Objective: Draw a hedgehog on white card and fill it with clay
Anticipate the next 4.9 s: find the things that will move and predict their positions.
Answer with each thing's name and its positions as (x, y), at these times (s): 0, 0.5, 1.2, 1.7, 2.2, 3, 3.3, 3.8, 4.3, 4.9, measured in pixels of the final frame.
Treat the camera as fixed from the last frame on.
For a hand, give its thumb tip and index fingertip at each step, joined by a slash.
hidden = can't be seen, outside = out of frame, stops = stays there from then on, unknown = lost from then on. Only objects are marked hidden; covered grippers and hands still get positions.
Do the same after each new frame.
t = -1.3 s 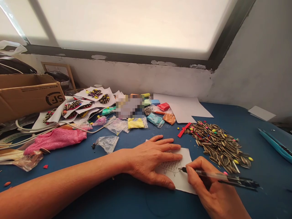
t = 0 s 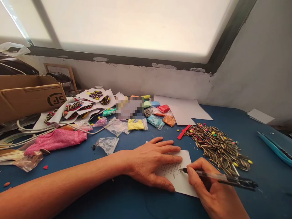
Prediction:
black pen: (217, 178) (225, 182) (216, 182) (217, 183) (230, 165) (234, 175) (220, 169) (216, 173) (213, 174) (209, 175)
white card with hedgehog drawing: (175, 170) (175, 170) (175, 170) (175, 170) (175, 170) (171, 165) (168, 162) (168, 163) (168, 174) (169, 176)
right hand: (189, 166)/(191, 179) (190, 168)/(192, 182) (185, 170)/(187, 182) (186, 171)/(188, 185) (200, 159)/(208, 181) (211, 150)/(204, 143) (214, 156)/(203, 137) (208, 158)/(198, 140) (202, 159)/(194, 142) (197, 160)/(191, 145)

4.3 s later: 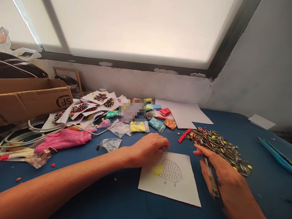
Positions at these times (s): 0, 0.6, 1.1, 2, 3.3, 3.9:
black pen: (211, 176) (207, 177) (169, 163) (189, 149) (180, 144) (180, 144)
white card with hedgehog drawing: (168, 175) (172, 181) stops
left hand: (160, 149)/(166, 151) (166, 136)/(166, 128) (155, 110)/(166, 120) (158, 140)/(168, 138) (162, 141)/(165, 141) (159, 155)/(155, 156)
right hand: (201, 162)/(194, 145) (196, 163)/(190, 148) (166, 150)/(152, 139) (187, 143)/(176, 137) (187, 142)/(180, 142) (186, 158)/(190, 167)

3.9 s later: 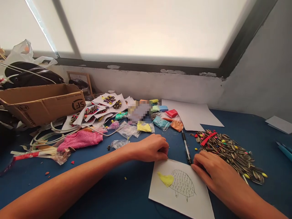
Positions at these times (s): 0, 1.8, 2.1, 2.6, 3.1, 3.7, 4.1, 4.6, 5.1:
black pen: (186, 147) (186, 147) (186, 147) (186, 147) (186, 147) (186, 147) (186, 147) (186, 147) (184, 132)
pile of sunflower seeds: (229, 153) (225, 149) (224, 148) (222, 147) (229, 149) (224, 148) (224, 149) (232, 150) (232, 150)
left hand: (166, 158)/(162, 158) (169, 152)/(173, 144) (169, 151)/(173, 144) (169, 151)/(173, 144) (169, 151)/(173, 144) (169, 152)/(174, 144) (170, 151)/(173, 144) (178, 162)/(183, 154) (177, 166)/(183, 158)
right hand: (193, 162)/(198, 171) (225, 149)/(223, 147) (222, 145)/(220, 149) (215, 144)/(207, 139) (208, 150)/(199, 139) (211, 148)/(214, 136) (211, 159)/(212, 145) (199, 156)/(192, 145) (186, 138)/(181, 134)

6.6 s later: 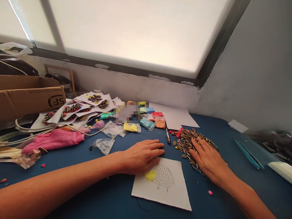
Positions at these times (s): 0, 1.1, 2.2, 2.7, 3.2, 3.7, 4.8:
pile of sunflower seeds: hidden (199, 151) (194, 146) (199, 146) stops
left hand: (159, 160)/(165, 154) (159, 161)/(165, 154) (159, 160)/(165, 153) (154, 142)/(160, 144) (151, 141)/(155, 143) (152, 142)/(156, 144) (164, 146)/(169, 139)

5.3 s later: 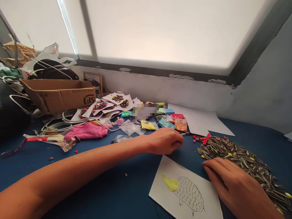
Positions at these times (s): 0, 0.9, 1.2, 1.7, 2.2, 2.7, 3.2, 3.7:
left hand: (178, 145)/(178, 148) (178, 164)/(172, 162) (179, 160)/(176, 158) (182, 159)/(187, 150) (181, 159)/(185, 151) (179, 145)/(182, 146) (156, 126)/(165, 119) (150, 126)/(152, 128)
right hand: (207, 167)/(203, 168) (202, 174)/(207, 187) (199, 175)/(203, 183) (202, 172)/(203, 180) (216, 163)/(211, 158) (210, 170)/(202, 168) (200, 177)/(194, 174) (198, 175)/(194, 176)

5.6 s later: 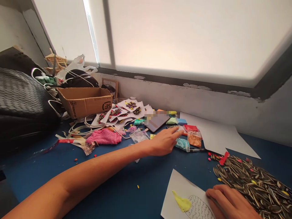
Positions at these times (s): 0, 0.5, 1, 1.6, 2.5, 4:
bag of dark brown clay: (181, 130) (181, 130) (192, 154) (193, 173) (197, 176) (196, 184)
left hand: (175, 140)/(184, 131) (172, 134)/(175, 137) (188, 140)/(194, 145) (208, 174)/(199, 175) (205, 169)/(200, 172) (207, 176)/(200, 181)

